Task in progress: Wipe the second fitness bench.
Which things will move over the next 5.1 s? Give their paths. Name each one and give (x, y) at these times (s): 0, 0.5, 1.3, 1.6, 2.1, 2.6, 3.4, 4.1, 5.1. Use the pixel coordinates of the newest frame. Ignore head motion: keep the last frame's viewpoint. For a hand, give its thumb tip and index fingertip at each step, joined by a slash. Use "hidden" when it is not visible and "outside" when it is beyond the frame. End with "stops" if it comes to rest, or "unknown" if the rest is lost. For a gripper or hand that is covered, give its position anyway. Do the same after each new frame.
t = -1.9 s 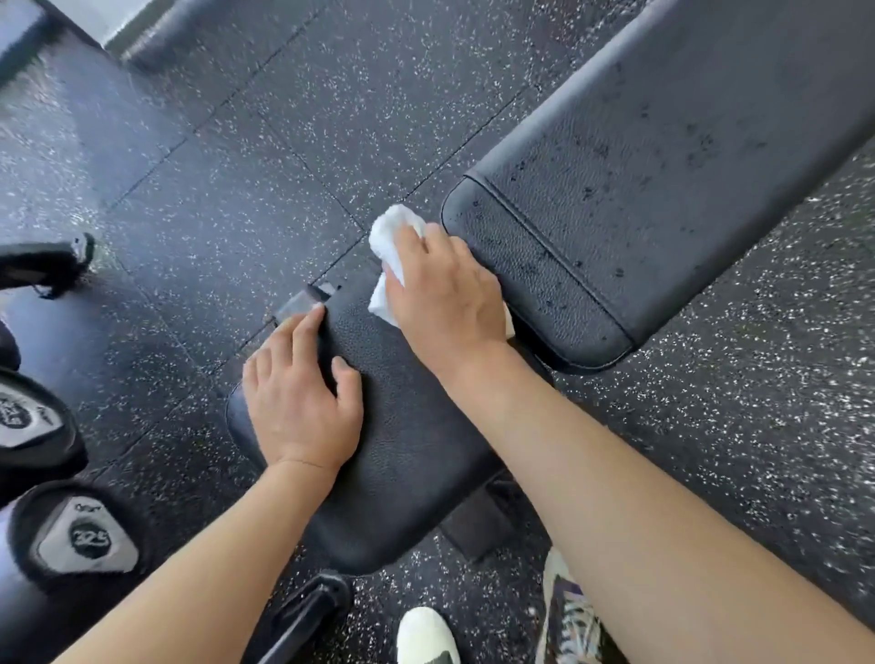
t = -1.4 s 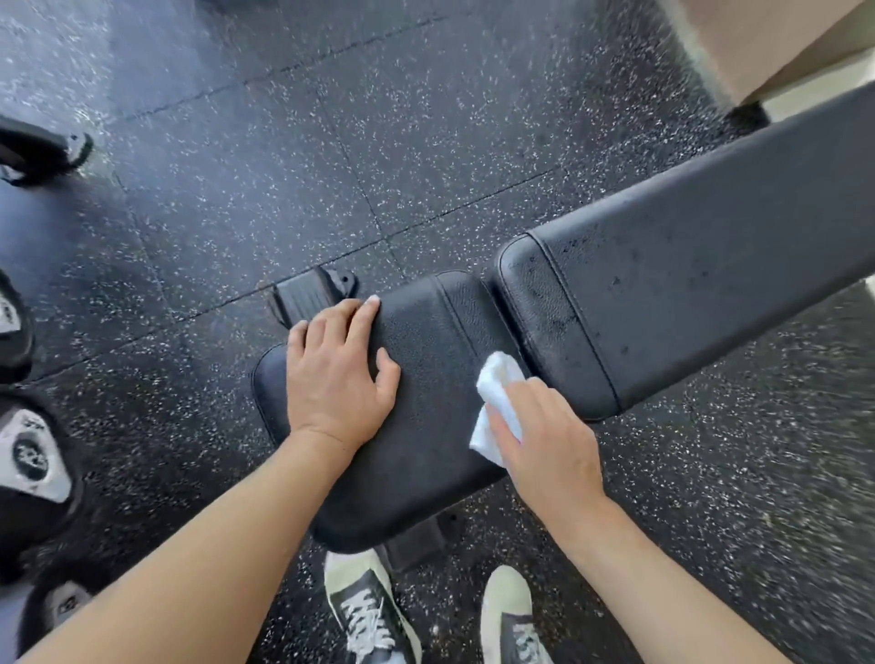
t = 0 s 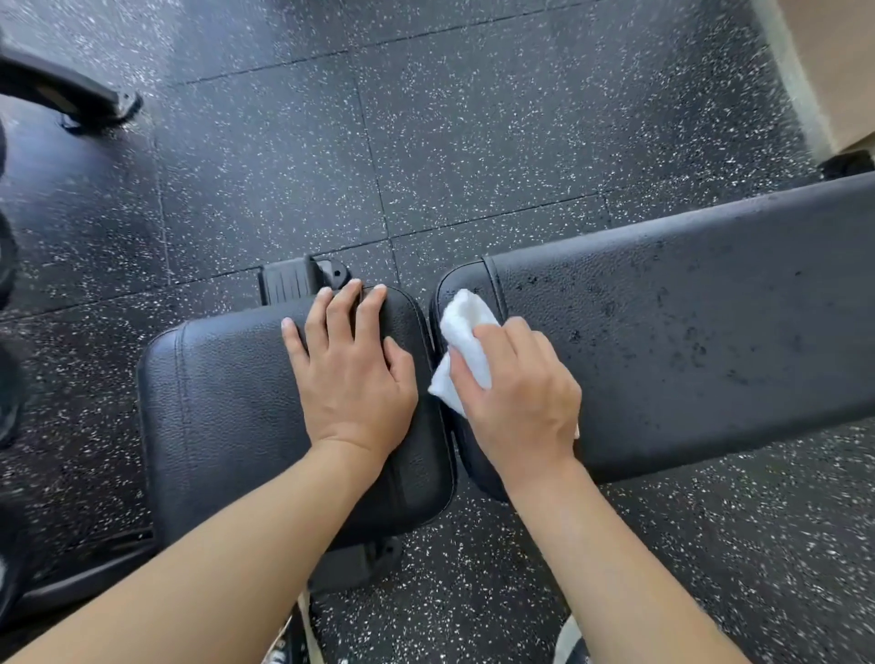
white cleaning cloth: (462, 346) (457, 375) (500, 392) (495, 368) (555, 274) (442, 254) (468, 346) (467, 426) (668, 326)
left hand: (387, 341)/(373, 290) (386, 342)/(371, 291) (388, 342)/(372, 290) (387, 342)/(371, 291) (387, 342)/(371, 291) (387, 341)/(370, 291) (387, 341)/(369, 292) (391, 347)/(375, 294) (530, 278)/(499, 254)
right hand: (464, 346)/(487, 347) (466, 377)/(482, 382) (522, 395)/(523, 395) (504, 366)/(518, 370) (556, 275)/(579, 278) (450, 261)/(471, 255) (475, 353)/(492, 348) (481, 435)/(494, 428) (676, 331)/(686, 337)

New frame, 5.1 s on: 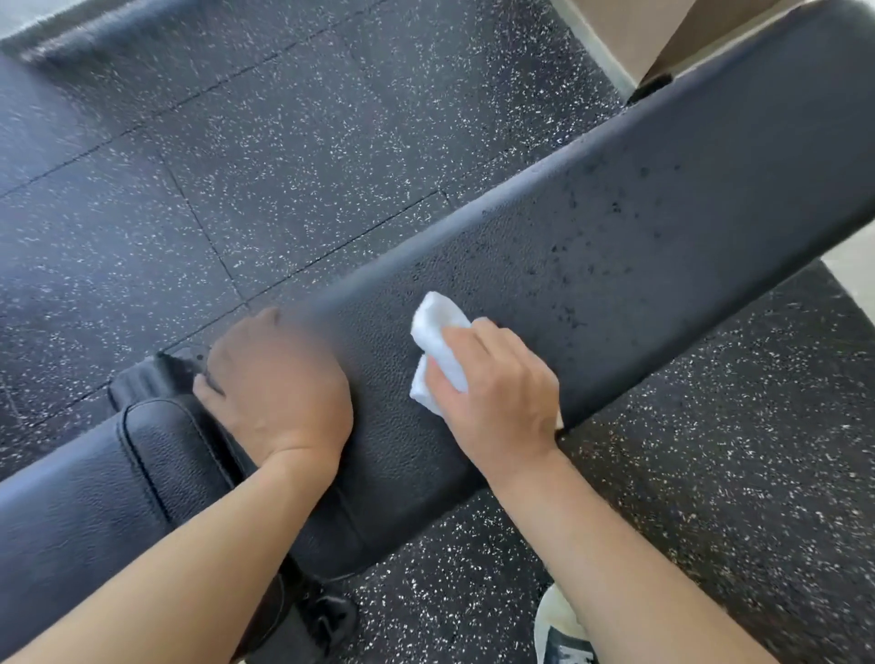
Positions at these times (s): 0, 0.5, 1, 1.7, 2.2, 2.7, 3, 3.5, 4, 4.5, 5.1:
white cleaning cloth: (439, 346) (403, 357) (342, 230) (544, 360) (470, 373) (365, 436) (541, 357) (374, 312) (271, 288) (443, 217) (482, 284)
left hand: (298, 340)/(271, 321) (300, 342)/(270, 319) (300, 343)/(270, 318) (297, 340)/(270, 320) (297, 338)/(269, 316) (297, 340)/(265, 317) (297, 339)/(267, 318) (300, 342)/(272, 321) (299, 344)/(268, 333) (359, 379)/(309, 333) (361, 389)/(311, 340)
right hand: (447, 349)/(460, 352) (421, 353)/(427, 354) (347, 234)/(364, 225) (555, 356)/(570, 372) (481, 378)/(495, 376) (380, 447)/(389, 447) (549, 346)/(561, 350) (387, 312)/(404, 306) (259, 274)/(294, 275) (447, 211)/(467, 213) (492, 274)/(504, 274)

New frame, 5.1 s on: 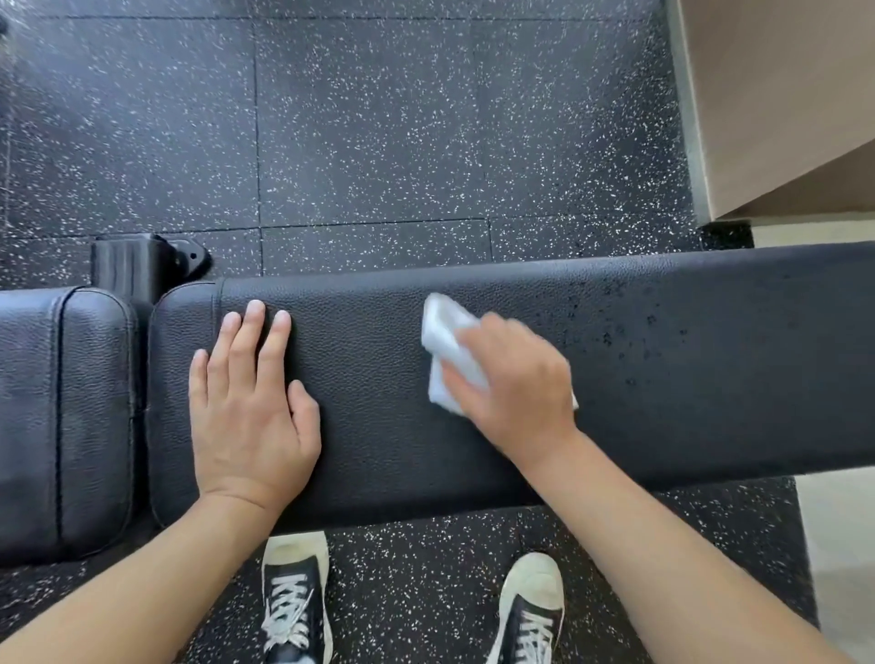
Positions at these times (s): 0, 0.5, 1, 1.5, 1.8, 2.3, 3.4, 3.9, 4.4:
white cleaning cloth: (450, 346) (432, 437) (337, 325) (436, 266) (300, 305) (385, 347) (650, 426) (500, 450) (569, 296)
left hand: (292, 384)/(270, 316) (293, 383)/(270, 315) (292, 382)/(269, 317) (293, 383)/(271, 316) (292, 384)/(268, 322) (292, 384)/(273, 320) (448, 330)/(431, 285) (457, 334)/(425, 289) (459, 334)/(428, 289)
right hand: (462, 343)/(474, 347) (447, 433)/(464, 441) (346, 333)/(364, 330) (434, 279)/(456, 277) (310, 324)/(331, 316) (393, 364)/(409, 361) (655, 431)/(669, 443) (498, 457)/(522, 466) (571, 304)/(584, 302)

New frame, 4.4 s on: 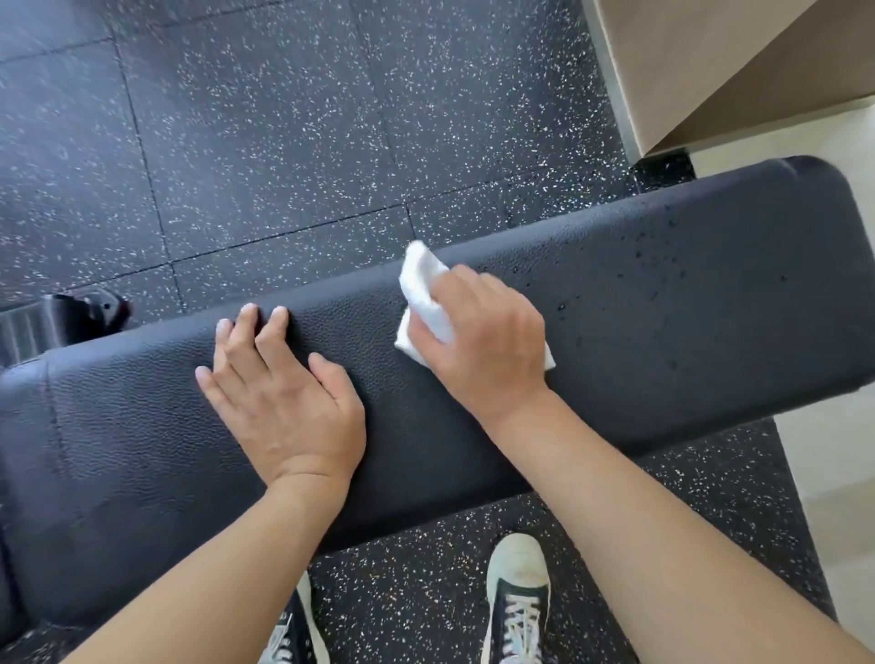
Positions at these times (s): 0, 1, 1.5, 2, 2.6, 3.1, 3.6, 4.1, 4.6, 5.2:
white cleaning cloth: (422, 297) (324, 267) (500, 215) (495, 252) (391, 324) (368, 369) (608, 384) (705, 385) (539, 429) (617, 258)
left hand: (314, 360)/(272, 318) (311, 358)/(269, 320) (314, 362)/(269, 321) (315, 360)/(273, 321) (312, 361)/(272, 322) (312, 363)/(274, 322) (356, 462)/(353, 396) (496, 278)/(486, 236) (492, 280)/(475, 241) (498, 281)/(478, 240)
right hand: (426, 305)/(441, 299) (340, 290)/(357, 267) (498, 218)/(518, 221) (495, 254)/(524, 266) (401, 330)/(423, 326) (375, 390)/(396, 388) (612, 398)/(620, 387) (702, 397)/(719, 398) (535, 449)/(562, 436) (618, 267)/(634, 269)

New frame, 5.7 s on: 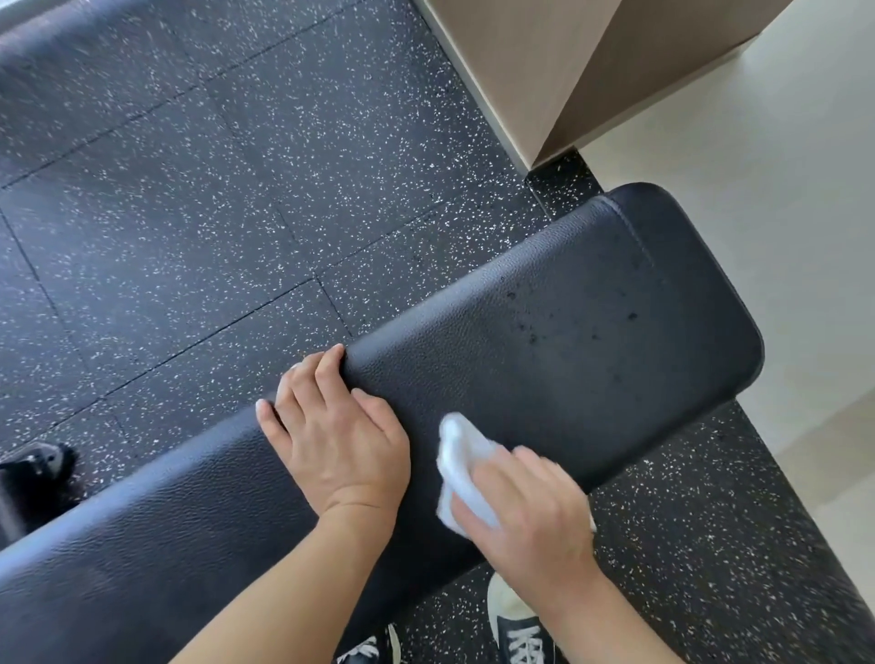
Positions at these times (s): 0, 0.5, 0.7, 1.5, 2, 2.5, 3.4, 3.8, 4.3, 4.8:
white cleaning cloth: (463, 468) (416, 268) (398, 306) (427, 404) (663, 352) (514, 384) (607, 220) (403, 365) (537, 192) (710, 323)
left hand: (358, 396)/(331, 355) (355, 396)/(331, 355) (354, 393)/(330, 355) (355, 398)/(326, 359) (358, 398)/(331, 362) (359, 396)/(332, 358) (356, 396)/(331, 360) (354, 396)/(332, 360) (458, 335)/(435, 295) (573, 216)/(560, 240)
right hand: (480, 466)/(492, 489) (419, 288)/(435, 286) (405, 320)/(422, 321) (431, 428)/(454, 420) (665, 360)/(683, 377) (520, 395)/(530, 378) (615, 224)/(629, 230) (411, 381)/(427, 361) (548, 198)/(557, 188) (725, 321)/(739, 336)

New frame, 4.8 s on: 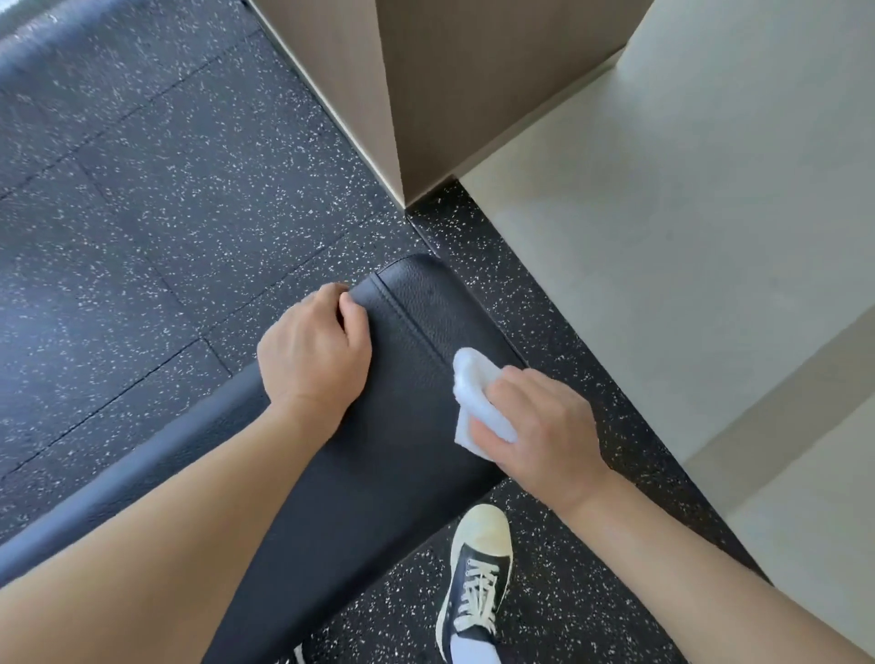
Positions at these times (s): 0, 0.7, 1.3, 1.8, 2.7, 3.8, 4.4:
white cleaning cloth: (479, 397) (504, 358) (447, 251) (426, 237) (525, 344) (548, 457) (532, 479)
left hand: (339, 300)/(344, 318) (345, 300)/(349, 305) (345, 299)/(350, 306) (347, 297)/(351, 306) (342, 298)/(345, 312) (300, 452)/(313, 383) (301, 452)/(313, 384)
right hand: (492, 395)/(505, 409) (507, 354)/(532, 363) (433, 245)/(469, 259) (415, 224)/(455, 241) (520, 328)/(554, 363) (563, 450)/(545, 453) (549, 471)/(534, 466)

